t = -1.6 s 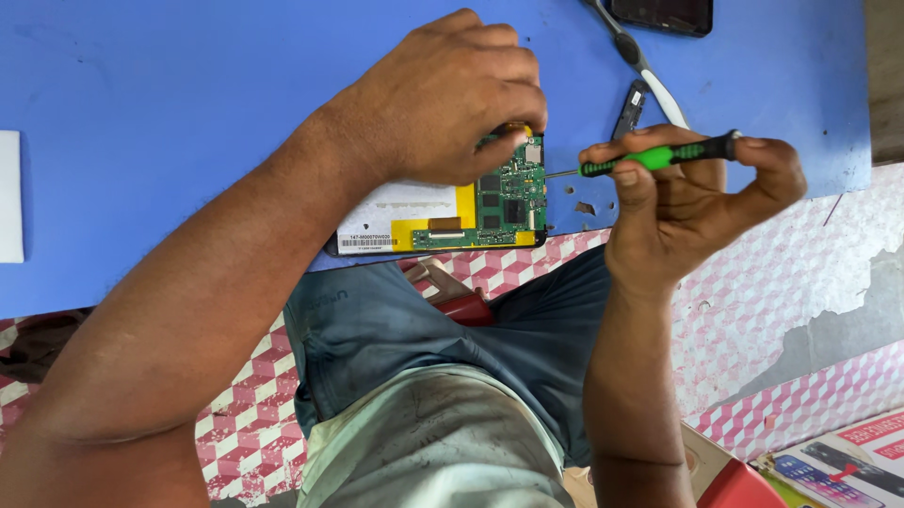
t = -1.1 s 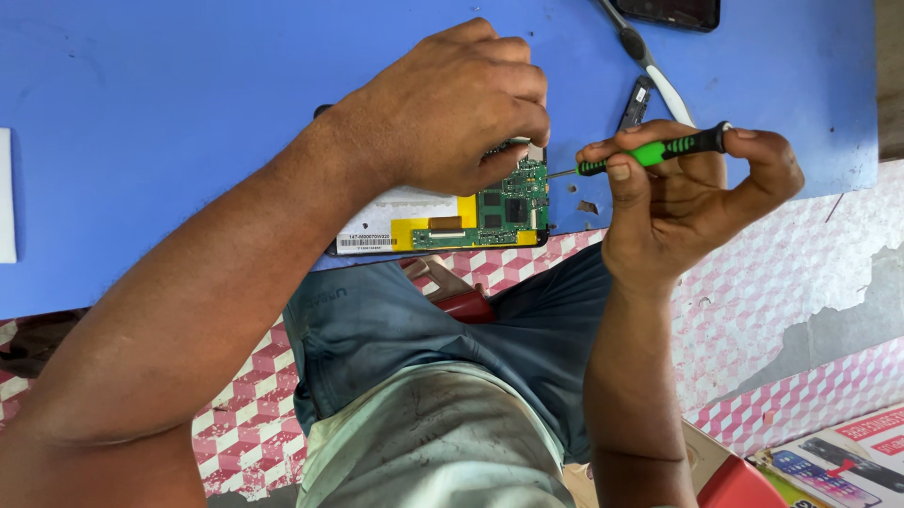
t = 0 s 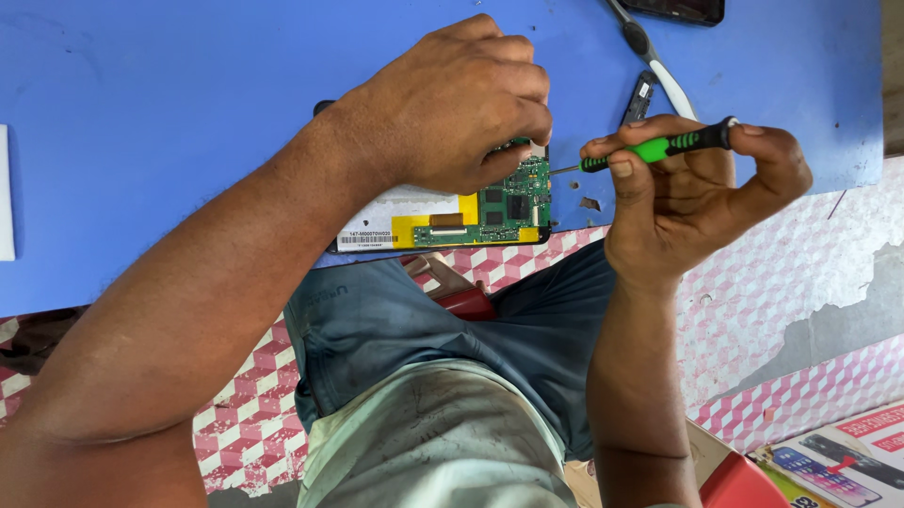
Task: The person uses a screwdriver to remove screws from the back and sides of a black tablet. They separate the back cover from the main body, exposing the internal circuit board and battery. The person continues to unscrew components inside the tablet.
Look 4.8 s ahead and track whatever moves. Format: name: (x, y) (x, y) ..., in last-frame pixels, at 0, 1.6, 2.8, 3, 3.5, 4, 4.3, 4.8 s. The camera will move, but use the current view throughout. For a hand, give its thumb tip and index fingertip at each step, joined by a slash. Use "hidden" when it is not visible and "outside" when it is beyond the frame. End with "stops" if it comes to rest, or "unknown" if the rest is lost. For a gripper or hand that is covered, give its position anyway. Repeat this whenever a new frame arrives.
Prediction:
green and black screwdriver: (648, 150) (666, 151) (681, 163) (677, 163) (670, 165) (681, 159) (622, 138) (595, 160)
opened black tablet: (434, 200) (452, 174) (452, 174) (452, 174) (464, 208) (473, 190) (483, 204) (439, 181)
green circuit board: (514, 195) (524, 181) (524, 181) (524, 181) (529, 177) (533, 164) (526, 169) (515, 175)
left hand: (525, 164)/(523, 149) (470, 41)/(445, 12) (468, 165)/(459, 98) (471, 236)/(476, 159) (448, 247)/(437, 198) (454, 225)/(441, 180) (445, 246)/(433, 199) (498, 165)/(477, 96)
right hand: (623, 140)/(731, 142) (650, 143)/(757, 148) (653, 169)/(793, 159) (648, 172)/(786, 155) (643, 176)/(770, 152) (668, 162)/(774, 113) (607, 137)/(631, 80) (542, 164)/(559, 121)

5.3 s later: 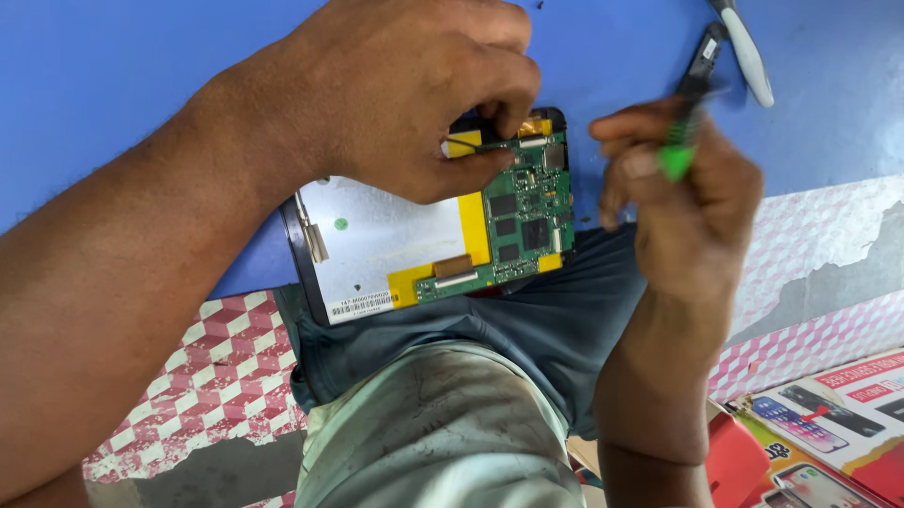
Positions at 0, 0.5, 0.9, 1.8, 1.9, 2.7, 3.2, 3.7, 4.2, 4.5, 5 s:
green and black screwdriver: (675, 161) (658, 217) (656, 253) (651, 242) (675, 228) (619, 176) (613, 183) (619, 171) (622, 210) (607, 207) (591, 215)
opened black tablet: (428, 220) (427, 230) (421, 234) (411, 242) (415, 243) (410, 236) (409, 245) (411, 241) (412, 239) stops
green circuit board: (525, 212) (529, 229) (523, 237) (519, 244) (524, 243) (518, 240) (518, 252) (522, 245) stops
left hand: (496, 169)/(486, 125) (498, 178)/(510, 150) (489, 185)/(505, 164) (485, 201)/(500, 167) (493, 200)/(503, 166) (497, 187)/(505, 161) (495, 200)/(506, 164) (499, 192)/(508, 159) (496, 162)/(514, 156) (495, 171)/(523, 161) (505, 173)/(521, 160)
right hand: (634, 142)/(607, 124) (672, 232)/(658, 174) (633, 253)/(646, 212) (632, 240)/(639, 209) (669, 253)/(660, 200) (616, 184)/(626, 153) (615, 185)/(623, 159) (629, 169)/(641, 145) (619, 210)/(643, 186) (608, 206)/(625, 185) (587, 220)/(605, 212)

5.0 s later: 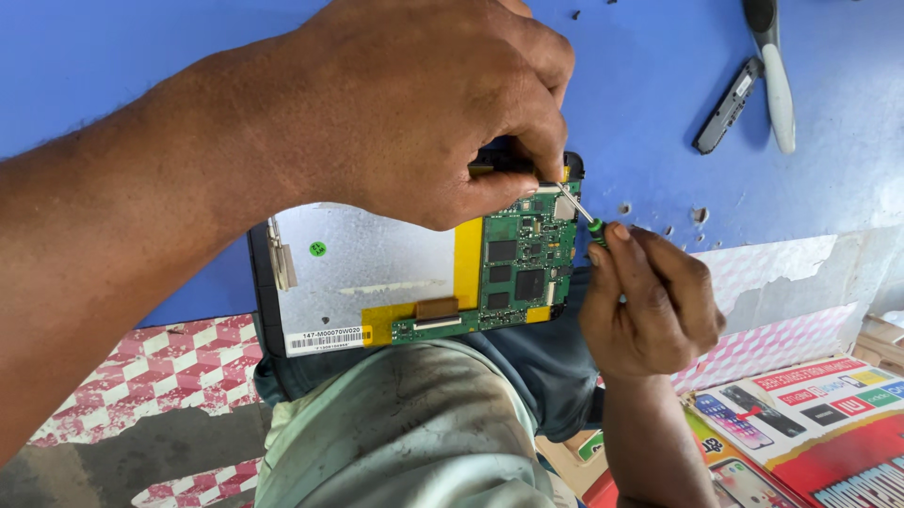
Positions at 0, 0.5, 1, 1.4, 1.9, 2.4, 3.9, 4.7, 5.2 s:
green and black screwdriver: (599, 233) (599, 235) (575, 231) (572, 230) (572, 228) (550, 207) (577, 304) (596, 285) (601, 277)
opened black tablet: (417, 254) (414, 253) (412, 249) (411, 246) (410, 246) (405, 239) (418, 227) (433, 214) (435, 190)
green circuit board: (527, 255) (525, 252) (523, 249) (523, 246) (521, 246) (516, 239) (527, 237) (536, 224) (537, 205)
left hand: (520, 191)/(537, 177) (519, 191)/(538, 177) (518, 191)/(536, 173) (514, 187)/(532, 169) (518, 190)/(537, 171) (517, 187)/(535, 161) (526, 145)/(536, 126) (491, 147)/(491, 136) (532, 127)/(547, 81)
right hand: (594, 237)/(615, 232) (601, 239)/(618, 234) (586, 241)/(594, 225) (581, 248)/(589, 225) (581, 252)/(587, 226) (571, 252)/(566, 215) (521, 313)/(574, 251) (545, 274)/(581, 253) (562, 252)/(594, 249)

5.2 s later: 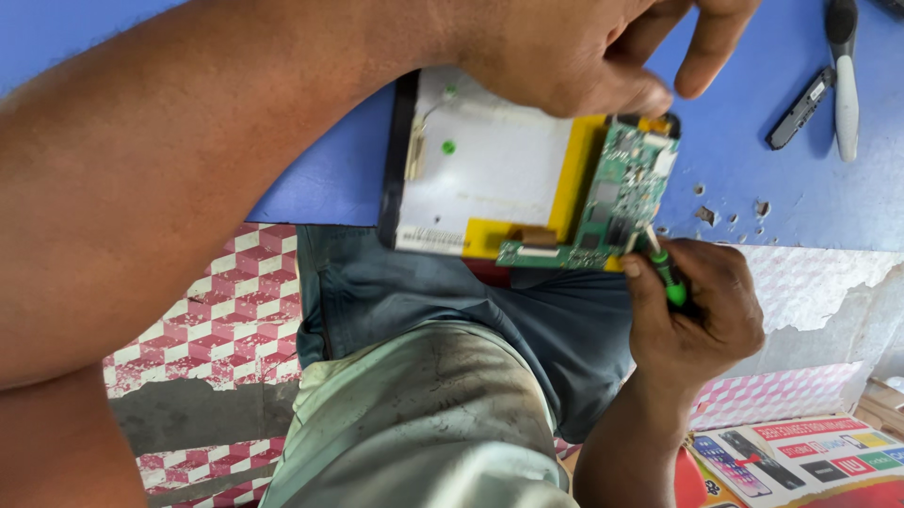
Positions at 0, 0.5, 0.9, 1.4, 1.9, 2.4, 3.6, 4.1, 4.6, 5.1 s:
green and black screwdriver: (667, 277) (675, 267) (709, 269) (657, 276) (594, 246) (559, 235) (621, 257) (618, 255) (624, 239) (642, 214)
opened black tablet: (525, 169) (535, 161) (564, 198) (556, 186) (547, 162) (547, 162) (547, 162) (550, 150) (552, 147) (555, 143)
green circuit board: (624, 195) (629, 184) (654, 190) (646, 178) (647, 171) (644, 170) (645, 170) (654, 157) (654, 145) (656, 134)
left hand: (648, 114)/(676, 71) (631, 129)/(670, 57) (510, 230)/(536, 162) (517, 236)/(529, 175) (500, 206)/(547, 179) (502, 214)/(545, 186) (501, 218)/(566, 186) (500, 197)/(548, 156) (497, 192)/(534, 163) (497, 192)/(537, 160)
right hand: (630, 249)/(664, 249) (643, 242)/(670, 244) (680, 244)/(689, 246) (628, 261)/(660, 232) (604, 262)/(619, 240) (571, 267)/(582, 240) (623, 258)/(629, 222) (590, 227)/(599, 208) (555, 227)/(578, 211) (571, 228)/(586, 203)

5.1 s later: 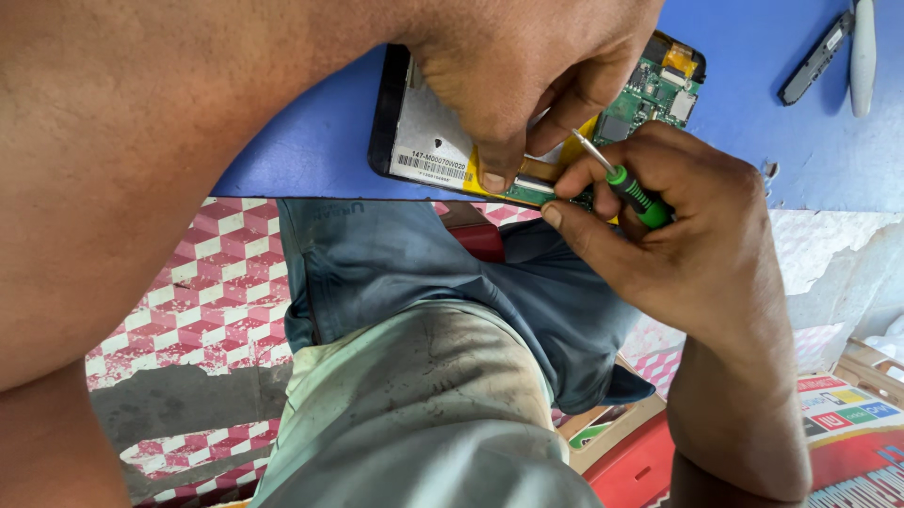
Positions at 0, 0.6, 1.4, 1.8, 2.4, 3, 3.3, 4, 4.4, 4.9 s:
green and black screwdriver: (636, 196) (623, 176) (635, 209) (705, 270) (752, 254) (724, 256) (722, 257) (677, 288) (666, 295) (642, 315)
opened black tablet: (541, 124) (526, 127) (548, 140) (556, 136) (553, 133) (540, 139) (547, 138) (541, 143) stops
green circuit board: (647, 110) (634, 99) (657, 114) (661, 145) (672, 141) (663, 138) (665, 140) (639, 152) (640, 154) (648, 153)
left hand: (482, 180)/(523, 144) (478, 179)/(523, 140) (493, 201)/(535, 158) (506, 182)/(533, 149) (485, 208)/(533, 151) (490, 197)/(534, 147) (495, 194)/(539, 142) (488, 192)/(528, 155) (501, 189)/(552, 158) (493, 212)/(564, 144)
right hand: (561, 214)/(576, 187) (556, 212)/(569, 192) (587, 222)/(597, 179) (609, 217)/(670, 180) (663, 193)/(720, 162) (651, 195)/(704, 177) (661, 199)/(706, 186) (625, 205)/(661, 220) (640, 207)/(644, 215) (568, 223)/(603, 214)

